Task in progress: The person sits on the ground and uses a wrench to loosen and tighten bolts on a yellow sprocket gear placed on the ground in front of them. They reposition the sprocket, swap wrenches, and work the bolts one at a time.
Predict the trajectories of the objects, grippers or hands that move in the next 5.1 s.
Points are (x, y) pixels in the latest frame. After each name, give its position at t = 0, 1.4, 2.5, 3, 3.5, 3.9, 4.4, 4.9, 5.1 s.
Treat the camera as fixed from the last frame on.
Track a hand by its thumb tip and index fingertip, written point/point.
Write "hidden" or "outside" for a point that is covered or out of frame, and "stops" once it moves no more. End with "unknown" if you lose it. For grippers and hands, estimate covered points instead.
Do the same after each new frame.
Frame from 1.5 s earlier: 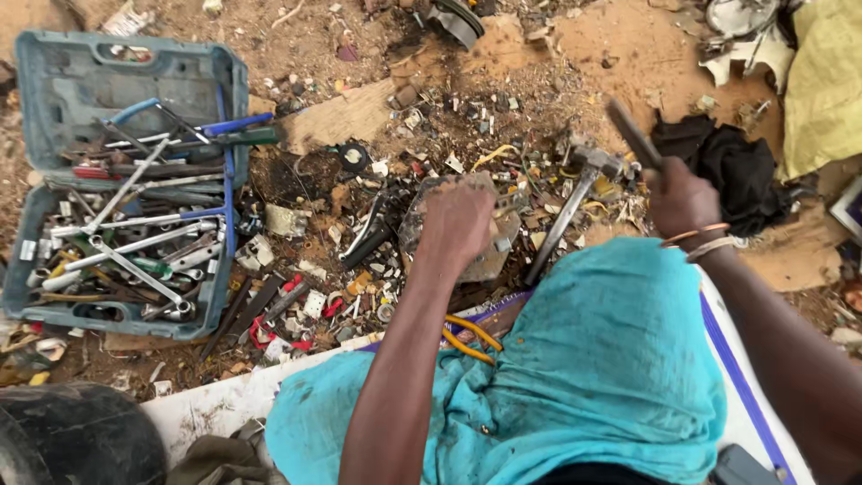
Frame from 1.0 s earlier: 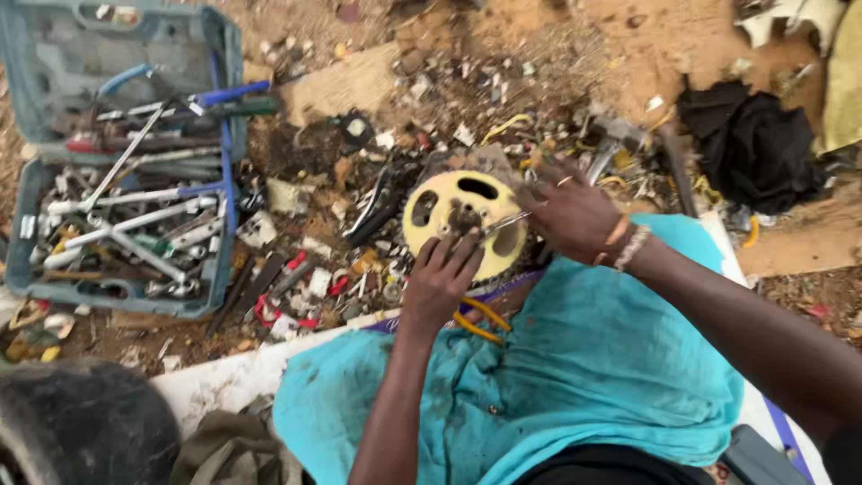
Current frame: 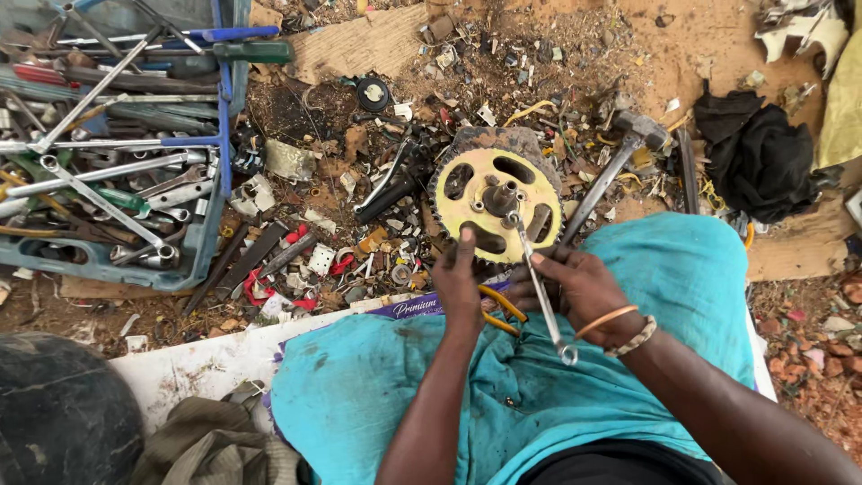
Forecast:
yellow sprocket gear: (496, 205) (497, 209) (493, 183) (500, 189) (502, 192) (501, 193) (504, 193) (502, 200) (502, 200)
silver ring wrench: (540, 286) (557, 204) (520, 193) (554, 250) (527, 274) (538, 277) (494, 260) (570, 212) (575, 187)
left hand: (472, 236)/(479, 239) (462, 230)/(469, 234) (474, 203)/(476, 200) (472, 210)/(480, 203) (474, 214)/(478, 208) (474, 215)/(482, 213) (472, 217)/(485, 223) stops
right hand: (536, 257)/(523, 264) (590, 195)/(588, 187) (504, 201)/(524, 195) (546, 236)/(541, 239) (528, 247)/(519, 262) (539, 248)/(521, 261) (505, 232)/(478, 244) (572, 217)/(569, 219) (583, 188)/(579, 188)

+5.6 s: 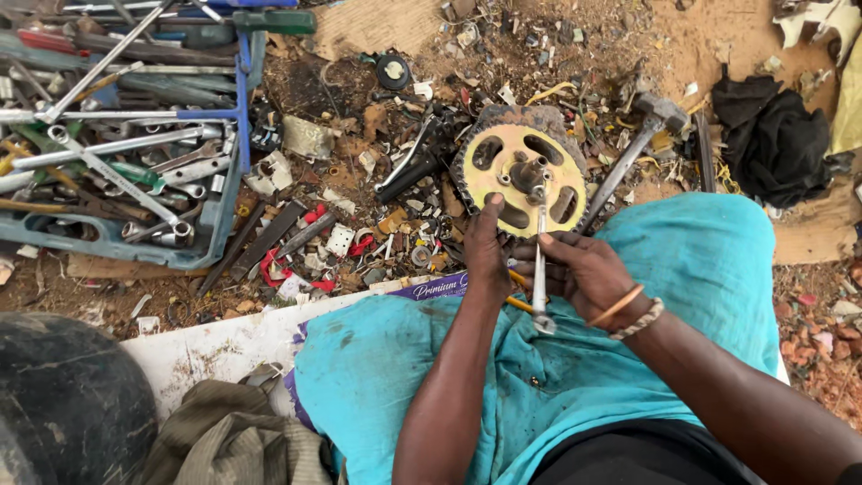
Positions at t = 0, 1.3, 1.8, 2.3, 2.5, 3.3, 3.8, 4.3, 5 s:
silver ring wrench: (540, 260) (619, 182) (518, 255) (589, 199) (586, 186) (541, 193) (537, 190) stops
right hand: (546, 238)/(530, 242) (617, 196)/(611, 196) (529, 236)/(515, 245) (608, 205)/(598, 202) (621, 177)/(610, 170) (529, 199)/(549, 196) (534, 205)/(542, 186) (532, 203)/(544, 187) (526, 200)/(538, 185)

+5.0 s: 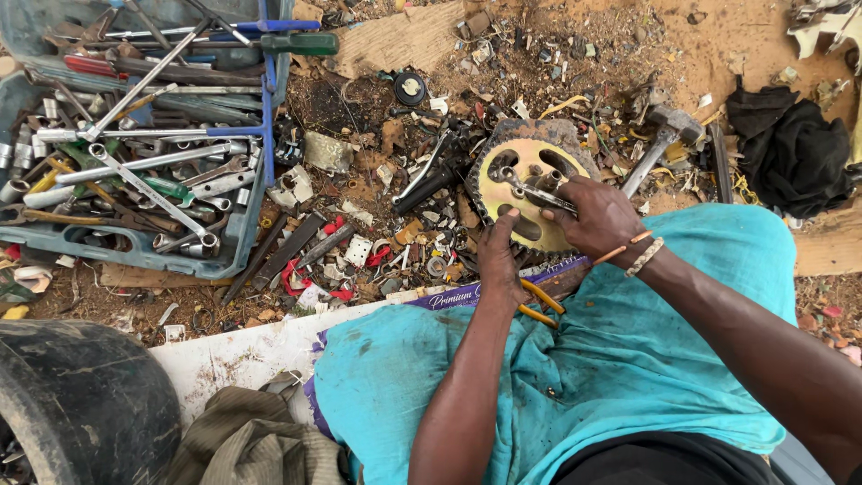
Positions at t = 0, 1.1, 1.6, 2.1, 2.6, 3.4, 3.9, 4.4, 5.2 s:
yellow sprocket gear: (532, 190) (526, 191) (529, 194) (527, 190) (527, 191) (534, 193) (538, 176) (531, 168) (541, 183)
silver ring wrench: (547, 198) (532, 199) (531, 203) (541, 201) (545, 201) (576, 241) (572, 245) (553, 238) (585, 250)
left hand: (513, 214)/(512, 216) (505, 218)/(506, 218) (506, 218)/(510, 220) (505, 217)/(507, 215) (505, 215)/(509, 213) (488, 216)/(504, 210) (485, 215)/(507, 194) (517, 209)/(505, 191) (467, 223)/(471, 217)
right hand: (542, 212)/(553, 197) (543, 212)/(537, 190) (546, 217)/(538, 199) (538, 215)/(544, 195) (539, 219)/(546, 193) (560, 243)/(573, 221) (590, 234)/(576, 214) (560, 218)/(564, 203) (593, 248)/(585, 232)

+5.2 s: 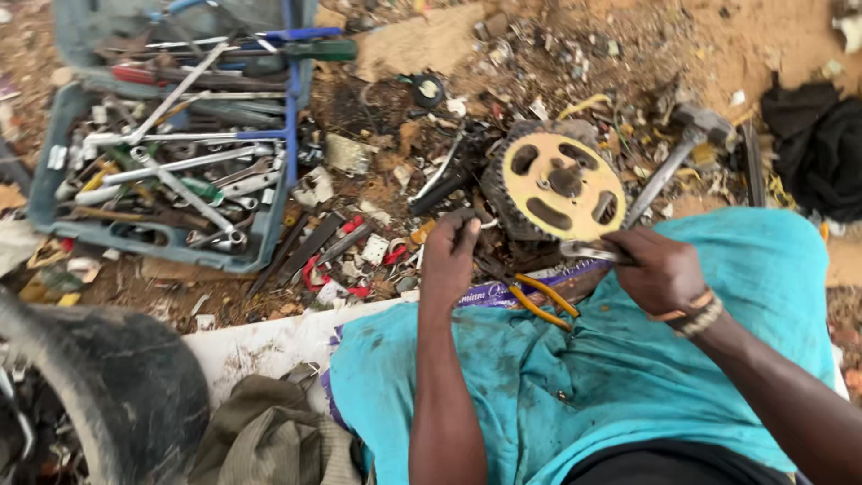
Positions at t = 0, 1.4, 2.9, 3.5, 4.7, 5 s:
yellow sprocket gear: (559, 185) (560, 186) (577, 179) (554, 186) stops
silver ring wrench: (603, 253) (647, 271) (653, 205) (642, 209) (598, 216) (601, 222)
left hand: (483, 224)/(487, 218) (500, 182)/(499, 183) (523, 203)/(506, 201) (542, 227)/(528, 215) (556, 223)/(534, 196) (557, 225)/(527, 206)
right hand: (612, 252)/(604, 235) (646, 237)/(622, 235) (646, 213)/(644, 207) (641, 222)/(643, 199) (640, 249)/(596, 207) (634, 257)/(602, 217)

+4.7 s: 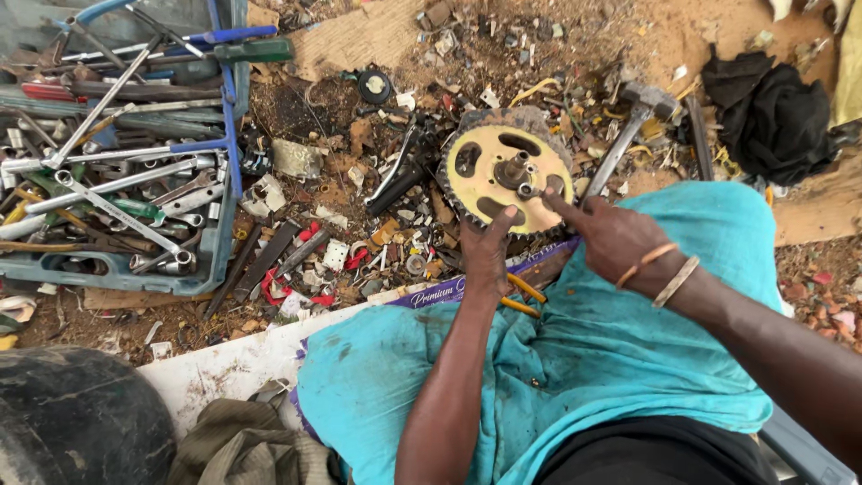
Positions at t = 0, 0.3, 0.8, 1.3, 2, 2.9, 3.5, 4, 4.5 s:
yellow sprocket gear: (508, 176) (510, 179) (511, 179) (514, 182) (512, 181) (517, 182) (502, 173) (501, 159) (525, 160)
silver ring wrench: (555, 201) (559, 206) (553, 201) (557, 202) (566, 208) (555, 199) (575, 214) (612, 160) (583, 101)
left hand: (513, 212)/(490, 186) (516, 213)/(486, 196) (517, 214)/(485, 187) (523, 217)/(476, 209) (522, 222)/(490, 196) (527, 219)/(491, 198) (513, 230)/(527, 193) (501, 180)/(515, 153) (530, 148)/(526, 126)
right hand: (597, 229)/(552, 191) (593, 238)/(558, 201) (590, 238)/(557, 199) (598, 234)/(560, 200) (585, 215)/(577, 187) (590, 223)/(549, 189) (593, 235)/(585, 188) (694, 225)/(703, 209) (454, 419)/(443, 399)

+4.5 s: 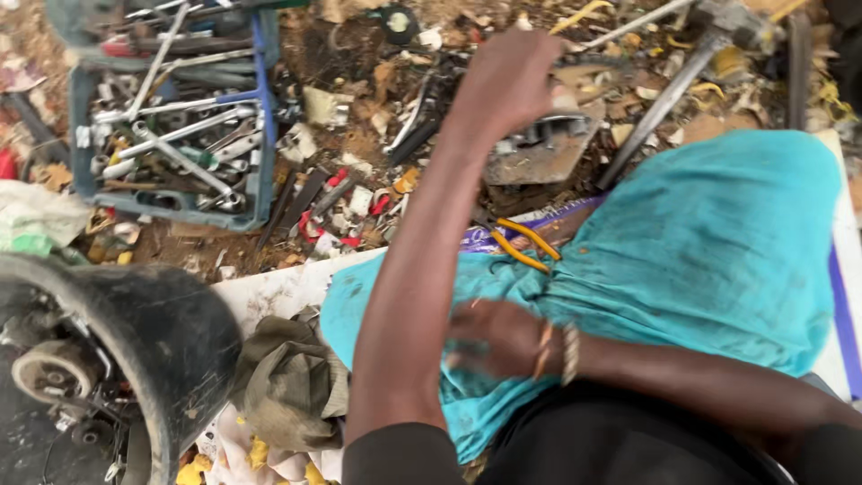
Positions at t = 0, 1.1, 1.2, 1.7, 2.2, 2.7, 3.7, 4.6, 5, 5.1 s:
yellow sprocket gear: (555, 101) (575, 91) (554, 99) (530, 95) (556, 75) (575, 67) (570, 73) (550, 70) (548, 81) (543, 95)
silver ring wrench: (630, 27) (715, 0) (694, 15) (601, 36) (633, 1) outside outside (656, 13) hidden hidden
dark flat metal bar: (797, 70) (797, 70) (797, 70) (787, 68) outside outside outside (769, 44) outside outside
left hand: (561, 87)/(558, 60) (586, 86)/(577, 66) (569, 87)/(565, 66) (517, 108)/(509, 81) (546, 90)/(539, 62) (574, 67)/(551, 77) (574, 69)/(556, 68) (530, 111)/(530, 90) (535, 108)/(532, 104) (529, 111)/(535, 103)
right hand: (457, 355)/(450, 337) (496, 353)/(490, 341) (518, 349)/(512, 335) (768, 92)/(802, 84) (847, 54)/outside outside outside (713, 77)/(746, 12) (811, 52)/outside (844, 48)/outside

